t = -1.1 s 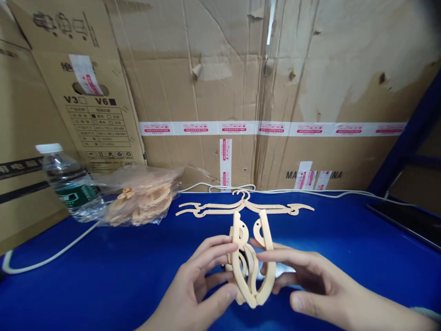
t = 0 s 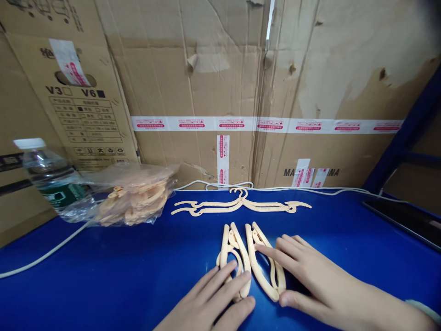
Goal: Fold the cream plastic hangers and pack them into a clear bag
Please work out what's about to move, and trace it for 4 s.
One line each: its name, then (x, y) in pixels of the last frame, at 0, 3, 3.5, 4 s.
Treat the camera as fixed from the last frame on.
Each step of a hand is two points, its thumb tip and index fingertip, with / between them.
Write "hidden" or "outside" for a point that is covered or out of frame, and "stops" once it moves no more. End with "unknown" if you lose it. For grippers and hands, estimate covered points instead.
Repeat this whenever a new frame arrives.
cream folding plastic hanger: (241, 206) (242, 206) (251, 202) (255, 198)
left hand: (235, 328)/(252, 304) (193, 330)/(198, 293) (196, 225)/(199, 248) (203, 230)/(185, 207)
right hand: (276, 300)/(255, 247) (284, 224)/(276, 215) (292, 218)/(297, 224) (295, 222)/(304, 229)

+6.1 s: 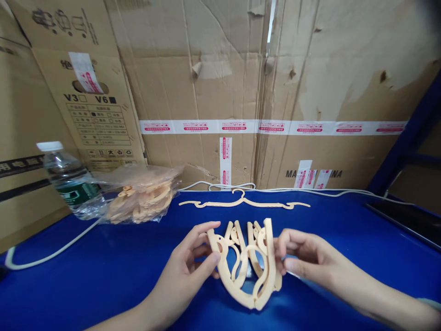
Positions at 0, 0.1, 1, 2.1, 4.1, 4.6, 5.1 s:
cream folding plastic hanger: (247, 268) (246, 278) (253, 277) (288, 258) (273, 245) stops
left hand: (224, 249)/(220, 225) (226, 255)/(222, 226) (235, 283)/(240, 246) (239, 317)/(259, 295) unknown
right hand: (282, 261)/(281, 257) (282, 275)/(273, 269) (296, 303)/(264, 257) (307, 296)/(274, 236) (282, 236)/(274, 215) (282, 230)/(276, 212) (280, 226)/(274, 205)

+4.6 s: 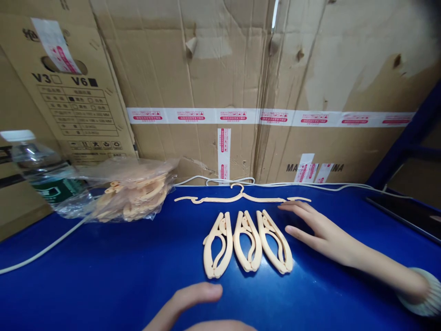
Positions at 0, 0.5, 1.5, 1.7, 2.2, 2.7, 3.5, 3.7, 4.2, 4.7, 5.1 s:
cream folding plastic hanger: (242, 195) (242, 195) (269, 184) (273, 180) (245, 217) (247, 222) (253, 280) (251, 287) (253, 268) (265, 282) (311, 236)
right hand: (285, 227)/(277, 208) (282, 222)/(275, 200) (309, 205)/(314, 208) (308, 207)/(310, 206) (297, 238)/(283, 237) (323, 232)/(292, 221) (290, 252)/(281, 235) (294, 299)/(271, 276) (301, 308)/(271, 261) (305, 310)/(273, 273) (312, 238)/(293, 225)

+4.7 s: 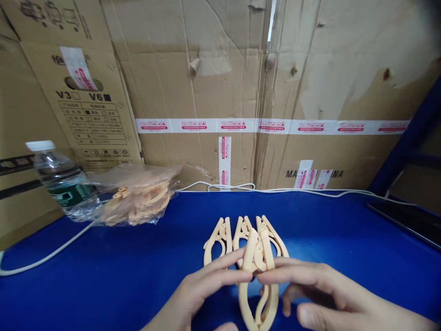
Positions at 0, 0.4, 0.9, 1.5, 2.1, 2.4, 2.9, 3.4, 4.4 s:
cream folding plastic hanger: (218, 243) (218, 243) (221, 243) (216, 218) (211, 205) stops
cream folding plastic hanger: (243, 234) (243, 234) (243, 234) (238, 216) (230, 202) stops
cream folding plastic hanger: (274, 240) (274, 240) (274, 240) (261, 216) (249, 203) stops
cream folding plastic hanger: (258, 280) (307, 241) (305, 247) (284, 215) (272, 204) (272, 204) (272, 204) (272, 204) (267, 202)
clear plastic bag: (140, 175) (140, 175) (140, 175) (140, 175) (140, 175) (142, 175) (230, 255) (241, 268) (241, 260)
left hand: (237, 329)/(252, 277) (228, 319)/(243, 273) (234, 318)/(246, 272) (250, 269)/(249, 229) (176, 194)/(177, 166) (160, 189)/(164, 188) (213, 301)/(228, 308) (202, 308)/outside (227, 296)/(244, 308)
right hand: (300, 312)/(270, 277) (309, 244)/(292, 231) (317, 277)/(291, 230) (261, 263)/(248, 223) (260, 251)/(247, 219) (272, 240)/(258, 220) (282, 213)/(273, 207) (273, 282)/(254, 239) (278, 205)/(257, 195)

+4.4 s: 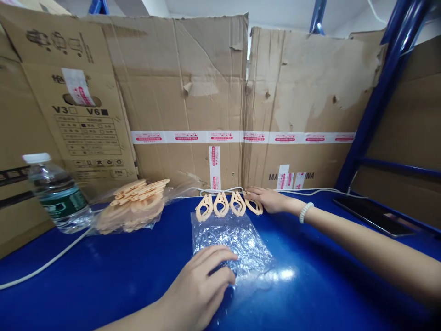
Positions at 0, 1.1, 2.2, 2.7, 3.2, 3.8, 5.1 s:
cream folding plastic hanger: (237, 203) (237, 203) (237, 203) (237, 203) (244, 229) outside (218, 248)
cream folding plastic hanger: (253, 202) (278, 309) (251, 245) (252, 262) stops
clear plastic bag: (231, 248) (243, 259) (233, 261) (246, 265) (252, 276) (246, 283) (236, 270)
left hand: (220, 278)/(234, 285) (222, 283)/(248, 271) (221, 288)/(247, 289) (222, 290)/(240, 307) (218, 302)/(241, 288) (224, 320)/(238, 276) (215, 310)/(227, 265)
right hand: (263, 205)/(245, 197) outside (259, 258)/(251, 250) (249, 207)/(232, 201) unknown

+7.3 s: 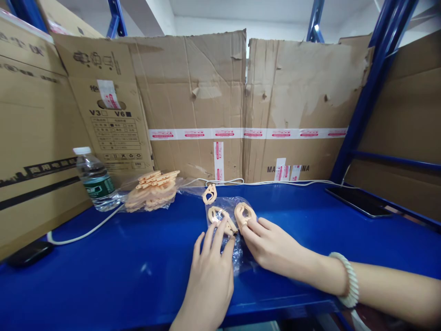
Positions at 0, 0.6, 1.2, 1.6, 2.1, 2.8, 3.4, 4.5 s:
cream folding plastic hanger: (209, 194) (209, 194) (209, 195) (223, 189) (243, 241) (219, 218) (221, 218) (223, 226)
cream folding plastic hanger: (220, 220) (220, 220) (220, 220) (220, 220) (220, 220) (220, 220) (221, 222) (223, 229)
clear plastic bag: (236, 234) (236, 234) (238, 232) (236, 231) (236, 229) (233, 226) (235, 224) (233, 228)
left hand: (221, 258)/(236, 236) (235, 254)/(232, 230) (224, 252)/(229, 238) (221, 250)/(228, 233) (218, 247)/(224, 227) (221, 255)/(220, 233) (209, 243)/(213, 246) (234, 286)/(239, 266)
right hand: (244, 240)/(241, 234) (242, 236)/(248, 239) (207, 197)/(204, 192) (229, 184)/(228, 186) (267, 252)/(259, 260) (254, 216)/(248, 214) (263, 226)/(270, 228) (263, 221)/(256, 217)

